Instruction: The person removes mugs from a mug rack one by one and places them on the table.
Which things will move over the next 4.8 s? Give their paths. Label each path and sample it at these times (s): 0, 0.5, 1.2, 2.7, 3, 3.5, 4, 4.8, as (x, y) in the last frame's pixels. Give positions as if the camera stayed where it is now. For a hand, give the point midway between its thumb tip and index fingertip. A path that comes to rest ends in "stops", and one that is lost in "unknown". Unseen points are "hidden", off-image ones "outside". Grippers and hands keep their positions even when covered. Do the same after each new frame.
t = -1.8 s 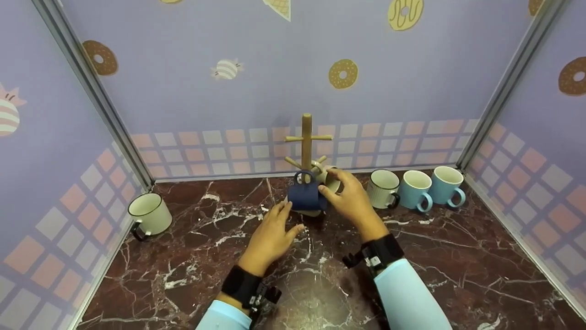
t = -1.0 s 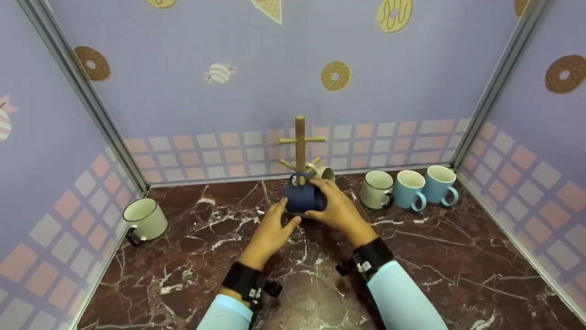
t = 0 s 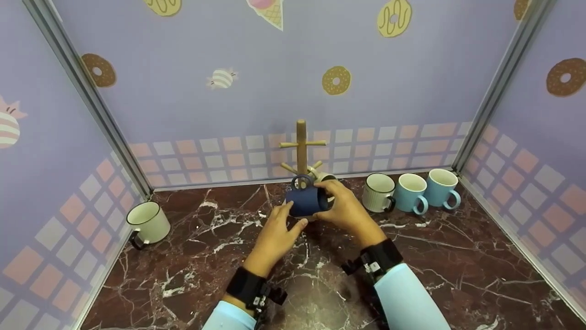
dark blue mug: (305, 202) (307, 209) (293, 230) (227, 197) (203, 204) (183, 215) stops
left hand: (296, 207) (282, 200) (277, 212) (213, 198) (190, 206) (174, 219) (170, 224) (171, 212)
right hand: (311, 197) (310, 205) (291, 225) (279, 216) (263, 232) (251, 249) (251, 250) (257, 241)

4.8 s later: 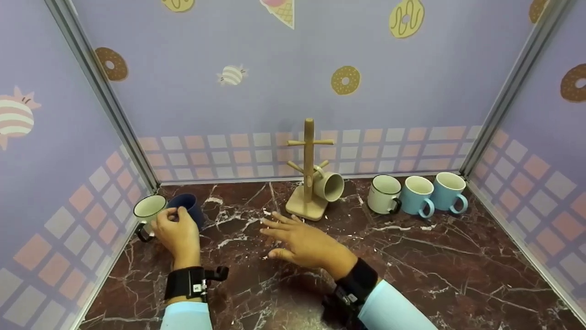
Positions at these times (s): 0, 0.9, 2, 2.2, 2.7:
left hand: (177, 206) (240, 185) (275, 188) (277, 188) unknown
right hand: (261, 237) (305, 192) (325, 182) (327, 175) unknown

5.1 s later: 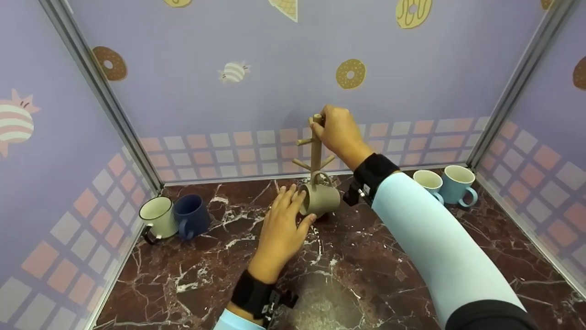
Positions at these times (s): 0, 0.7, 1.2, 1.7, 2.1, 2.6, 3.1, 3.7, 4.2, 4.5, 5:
beige mug: (320, 199) (319, 198) (319, 199) (319, 199) (317, 197) (317, 198) (316, 198) (307, 200) (309, 211) (313, 217) (320, 229)
right hand: (313, 120) (316, 119) (327, 130) (340, 169) (332, 186) (329, 189) (326, 193) (321, 202) (316, 204) (313, 217) (319, 232)

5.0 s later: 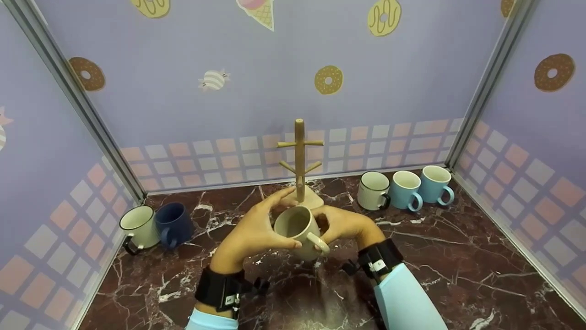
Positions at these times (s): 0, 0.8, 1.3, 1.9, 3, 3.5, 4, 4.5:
beige mug: (299, 231) (303, 191) (304, 186) (297, 185) (205, 196) (202, 209) (204, 213) hidden
left hand: (295, 211) (295, 202) (297, 203) (289, 199) (196, 202) (195, 214) (198, 218) unknown
right hand: (300, 235) (303, 198) (303, 192) (298, 191) (294, 207) (292, 210) (284, 218) unknown

